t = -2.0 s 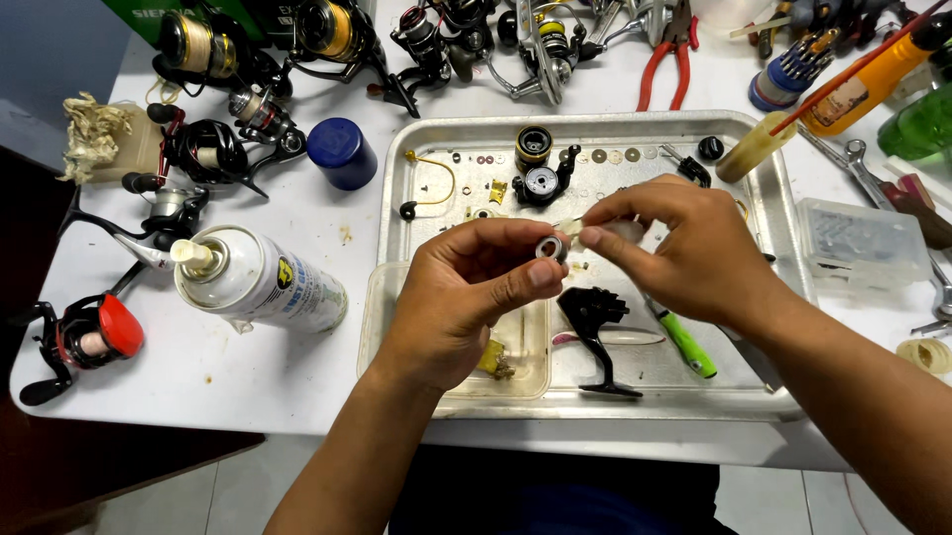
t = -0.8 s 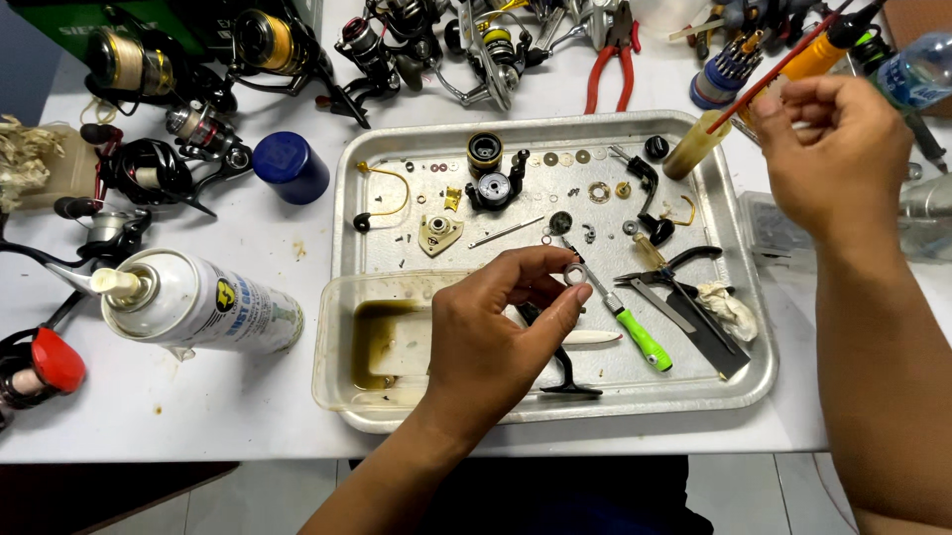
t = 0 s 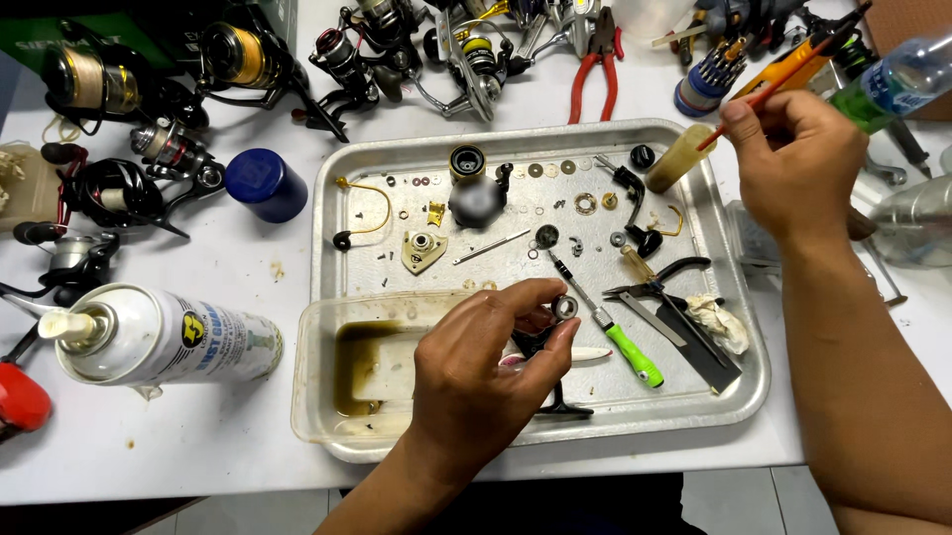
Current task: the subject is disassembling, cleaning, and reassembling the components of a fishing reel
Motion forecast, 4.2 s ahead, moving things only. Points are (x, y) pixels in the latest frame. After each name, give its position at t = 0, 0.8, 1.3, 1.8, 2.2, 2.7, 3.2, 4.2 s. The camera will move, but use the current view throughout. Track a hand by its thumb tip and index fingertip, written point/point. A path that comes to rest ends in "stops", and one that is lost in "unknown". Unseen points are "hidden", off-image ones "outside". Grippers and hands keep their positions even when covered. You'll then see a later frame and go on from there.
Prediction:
small silver ring bearing: (564, 308) (568, 297) stops
thin red-handled paintbrush: (779, 80) (774, 105) (809, 96) (757, 225) (706, 273) (679, 307) (704, 304) (723, 309)
right hand: (724, 101)/(737, 109) (745, 105)/(750, 108) (798, 84)/(794, 92) (850, 215)/(818, 197) (770, 292)/(787, 278) (673, 360)/(714, 346) (687, 361)/(717, 344) (699, 358)/(731, 349)

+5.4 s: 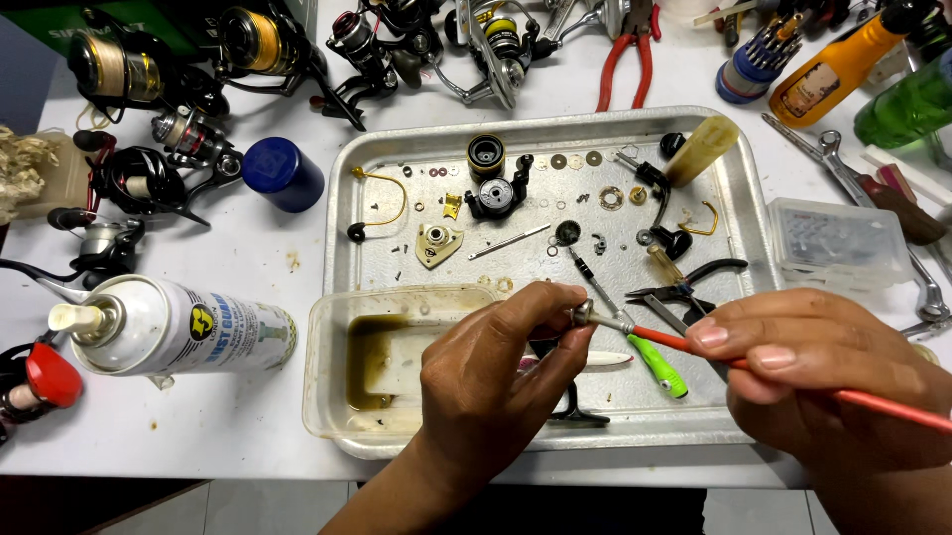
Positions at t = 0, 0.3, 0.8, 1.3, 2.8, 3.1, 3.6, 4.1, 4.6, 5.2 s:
thin red-handled paintbrush: (766, 369) (770, 363) (773, 354) (772, 380) (772, 378) (773, 387) (772, 415) (771, 406) (774, 385) (882, 109)
left hand: (585, 323)/(568, 293) (590, 326)/(562, 294) (601, 331)/(562, 292) (595, 334)/(567, 295) (587, 325)/(555, 272) (592, 327)/(553, 274) (594, 330)/(551, 274) (588, 329)/(553, 277) (591, 332)/(549, 272) (582, 327)/(533, 266)
right hand: (723, 373)/(745, 358) (741, 383)/(769, 368) (764, 365)/(778, 357) (733, 386)/(762, 372) (733, 385)/(764, 374) (741, 394)/(765, 380) (731, 416)/(755, 395) (714, 425)/(747, 399) (752, 390)/(787, 363) (949, 94)/(923, 94)

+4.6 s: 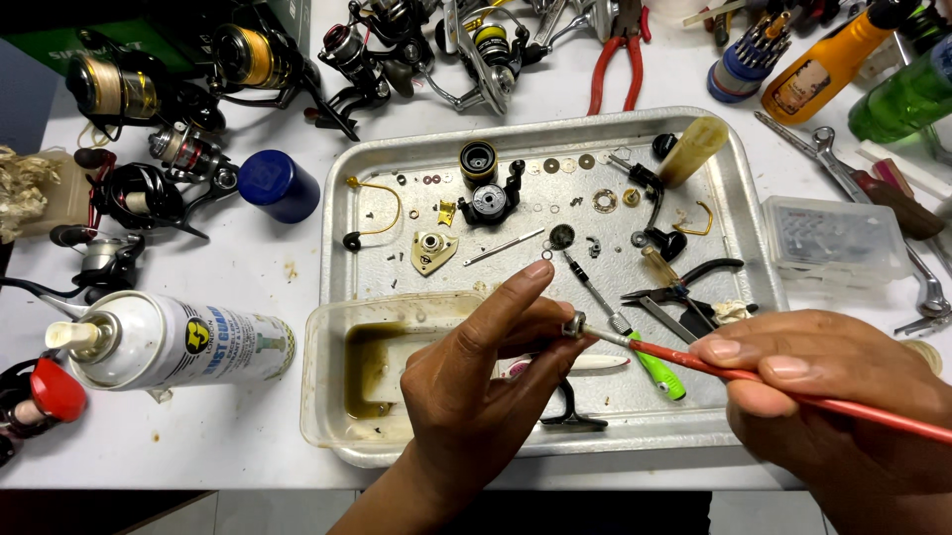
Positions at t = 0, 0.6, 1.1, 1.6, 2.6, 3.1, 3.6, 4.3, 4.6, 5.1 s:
small silver ring bearing: (574, 324) (562, 321) (549, 328) (572, 305) (628, 255) (630, 263) (656, 280) (658, 328) (649, 332) (651, 340)
thin red-handled paintbrush: (766, 383) (871, 104) (789, 101) stops
black reel body with foot: (564, 391) (564, 391) (564, 391) (564, 391) (568, 354) (578, 354) (601, 327) (612, 334) (605, 330) (618, 335)
clear plastic solvent tub: (402, 372) (402, 372) (402, 372) (402, 372) (402, 372) (409, 355) stops
left hand: (584, 335)/(538, 276) (575, 329)/(522, 271) (573, 351)/(503, 262) (547, 318)/(574, 278) (562, 372)/(569, 310) (559, 323)/(559, 327) (595, 330)/(604, 262) (613, 343)/(615, 276) (608, 345)/(608, 275) (615, 350)/(622, 275)
right hand: (745, 389)/(778, 361) (937, 87)/(912, 87) (728, 115)/(776, 97) (582, 343)/(603, 327) (625, 261)/(639, 239) (631, 273)/(637, 251) (646, 295)/(661, 262) (645, 330)/(667, 299) (644, 334)/(661, 307) (650, 355)/(702, 297)

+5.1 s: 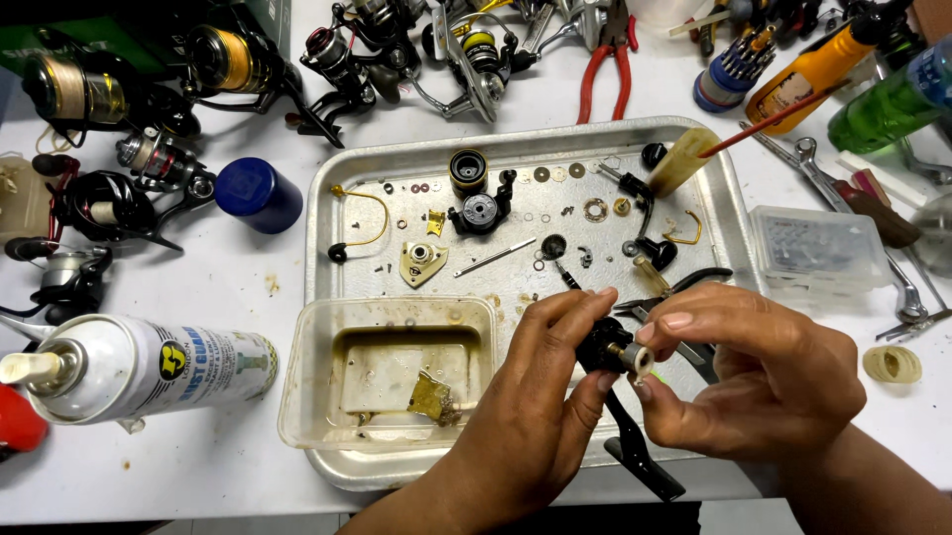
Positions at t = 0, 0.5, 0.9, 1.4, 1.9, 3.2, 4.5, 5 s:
small silver ring bearing: (638, 358) (647, 368) (640, 367) (632, 366) (629, 368) (626, 367) (630, 372) (642, 381)
black reel body with foot: (607, 360) (610, 365) (609, 361) (609, 362) (609, 362) (615, 368) (622, 377) (630, 383)
left hand: (602, 370)/(609, 294) (611, 376)/(612, 312) (609, 377)/(610, 318) (612, 383)/(610, 318) (611, 376)/(609, 319) (616, 380)/(611, 325) (621, 393)/(620, 332) (625, 407)/(625, 383)
right hand: (636, 373)/(688, 315) (643, 369)/(648, 335) (617, 383)/(659, 344) (607, 397)/(656, 348) (603, 396)/(657, 346) (636, 386)/(649, 352) (675, 393)/(661, 378) (680, 371)/(676, 352)

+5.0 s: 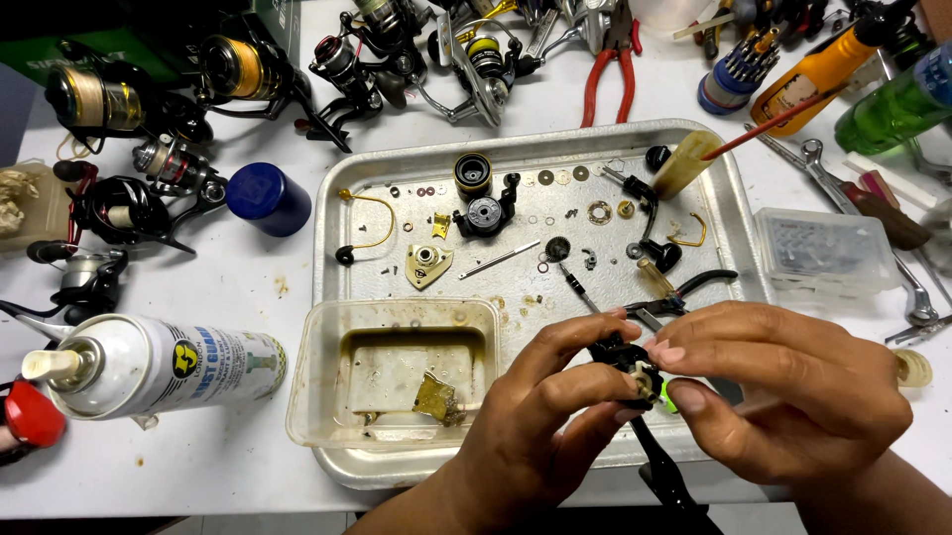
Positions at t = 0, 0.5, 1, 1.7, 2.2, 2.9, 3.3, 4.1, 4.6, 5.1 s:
left hand: (623, 406)/(623, 382) (627, 406)/(619, 371) (622, 397)/(621, 366) (623, 398)/(625, 366) (629, 409)/(618, 370) (628, 417)/(625, 364) (623, 410)/(613, 359) stops
right hand: (679, 372)/(675, 353) (669, 368)/(668, 357) (669, 362)/(661, 359) (674, 353)/(660, 361) (676, 351)/(660, 356) (672, 364)/(656, 361) (670, 368)/(658, 350) (658, 369)/(659, 361) stops

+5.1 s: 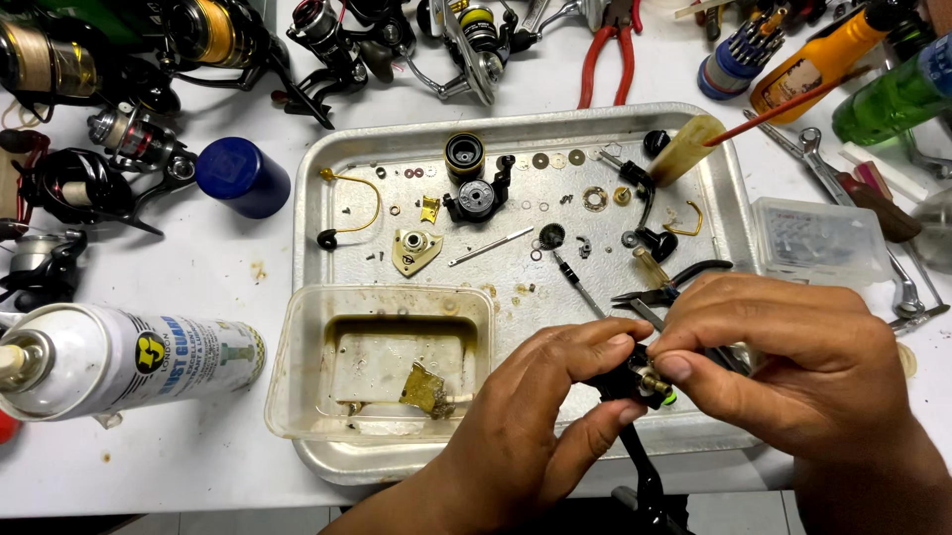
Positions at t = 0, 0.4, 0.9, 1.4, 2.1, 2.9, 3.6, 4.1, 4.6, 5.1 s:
small silver ring bearing: (650, 380) (649, 384) (614, 365) (598, 383) (525, 327) (545, 347) (572, 365) (572, 365) (582, 370) (583, 386)
black reel body with foot: (625, 386) (628, 388) (608, 373) (592, 390) (528, 338) (549, 348) (561, 374) (563, 372) (571, 377) (575, 393)
screwdriver with clear amber handle: (657, 275) (657, 275) (657, 275) (657, 275) (657, 275) (832, 222) (792, 364) (797, 364) (804, 362) (811, 391)
left hand: (633, 407)/(626, 356) (634, 421)/(622, 360) (625, 391)/(593, 321) (578, 404)/(565, 371) (564, 374)/(513, 332) (565, 378)/(548, 318) (594, 404)/(576, 334) (594, 401)/(576, 336) (598, 402)/(585, 334) (608, 417)/(594, 352)
right hand: (662, 364)/(667, 359) (662, 358)/(669, 364) (661, 439)/(660, 365) (600, 424)/(627, 392) (716, 275)/(712, 223) (798, 242)/(781, 245) (706, 371)/(759, 347) (720, 367)/(771, 349) (708, 365)/(761, 353) (723, 377)/(781, 380)

